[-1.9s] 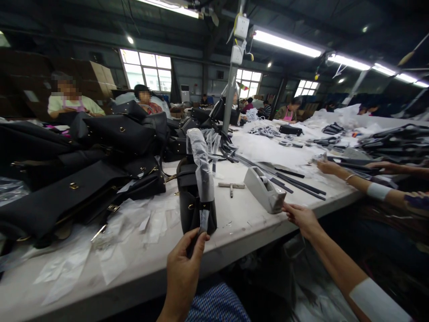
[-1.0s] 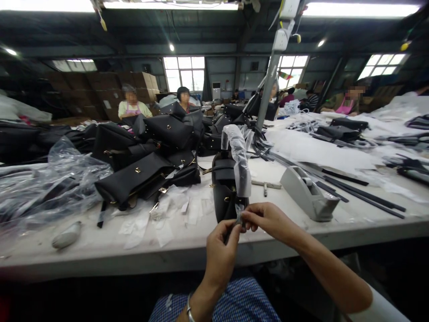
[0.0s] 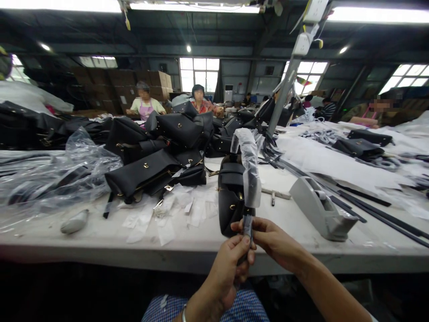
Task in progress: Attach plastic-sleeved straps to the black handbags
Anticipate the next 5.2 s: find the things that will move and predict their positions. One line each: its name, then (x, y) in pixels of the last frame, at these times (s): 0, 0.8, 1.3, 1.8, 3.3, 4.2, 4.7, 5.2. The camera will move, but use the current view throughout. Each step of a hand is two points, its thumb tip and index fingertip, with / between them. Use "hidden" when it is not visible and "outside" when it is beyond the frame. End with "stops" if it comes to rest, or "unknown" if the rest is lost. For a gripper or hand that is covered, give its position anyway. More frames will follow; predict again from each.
black handbag with plastic-sleeved strap: (236, 195) (240, 197) (266, 194) (257, 209) (270, 216) (263, 210) stops
small clear plastic sleeve: hidden hidden hidden hidden (217, 164) (210, 281) (215, 283) (215, 283)
left hand: (251, 235)/(254, 246) (259, 233)/(263, 249) (211, 197)/(205, 182) (244, 236)/(237, 221) (224, 166)/(222, 160) (209, 288)/(206, 258) (213, 290)/(209, 258) (213, 290)/(209, 257)
right hand: (244, 232)/(238, 229) (266, 135)/(255, 146) (281, 86)/(280, 108) (269, 155)/(274, 134) (249, 242)/(240, 244) (243, 229)/(241, 225) stops

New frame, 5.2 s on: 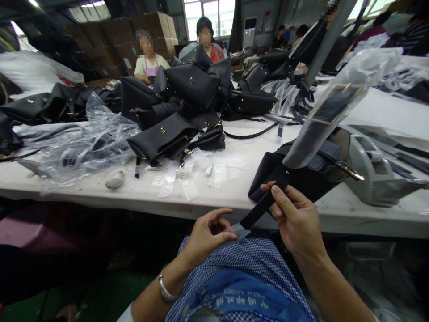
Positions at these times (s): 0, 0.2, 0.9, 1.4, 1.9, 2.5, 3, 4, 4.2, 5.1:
small clear plastic sleeve: (239, 233) (239, 232) (239, 231) (240, 231) (240, 232) (231, 242) (252, 217) (272, 205) (274, 202) (282, 206)
left hand: (239, 237)/(233, 212) (239, 238)/(233, 212) (238, 236)/(232, 213) (241, 235)/(234, 210) (241, 237)/(234, 212) (241, 233)/(235, 210) (258, 205)/(254, 197) (279, 182)/(276, 178) (278, 194)/(275, 194) (270, 218)/(278, 212)
right hand: (273, 188)/(270, 185) (273, 188)/(270, 184) (273, 187)/(271, 183) (272, 188)/(269, 184) (274, 188)/(271, 184) (274, 189)/(271, 186) (277, 190)/(266, 186) (285, 188)/(279, 192) (283, 188)/(280, 196) (288, 191)/(288, 210)

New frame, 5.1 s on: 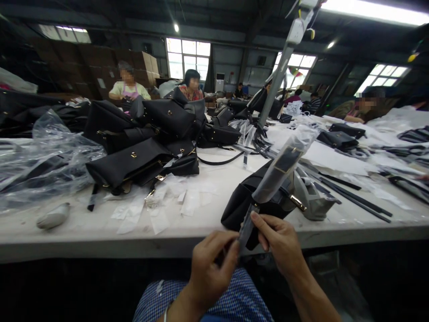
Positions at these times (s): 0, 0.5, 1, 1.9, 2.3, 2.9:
left hand: (237, 242)/(243, 235) (245, 233)/(244, 229) (245, 235)/(241, 231) (245, 237)/(247, 227) (244, 241)/(250, 234) (246, 239)/(247, 254)
right hand: (250, 214)/(252, 232) (304, 198)/(299, 199) (331, 184)/(325, 189) (257, 232)/(254, 244) (247, 227)/(247, 238) (252, 236)/(248, 244)

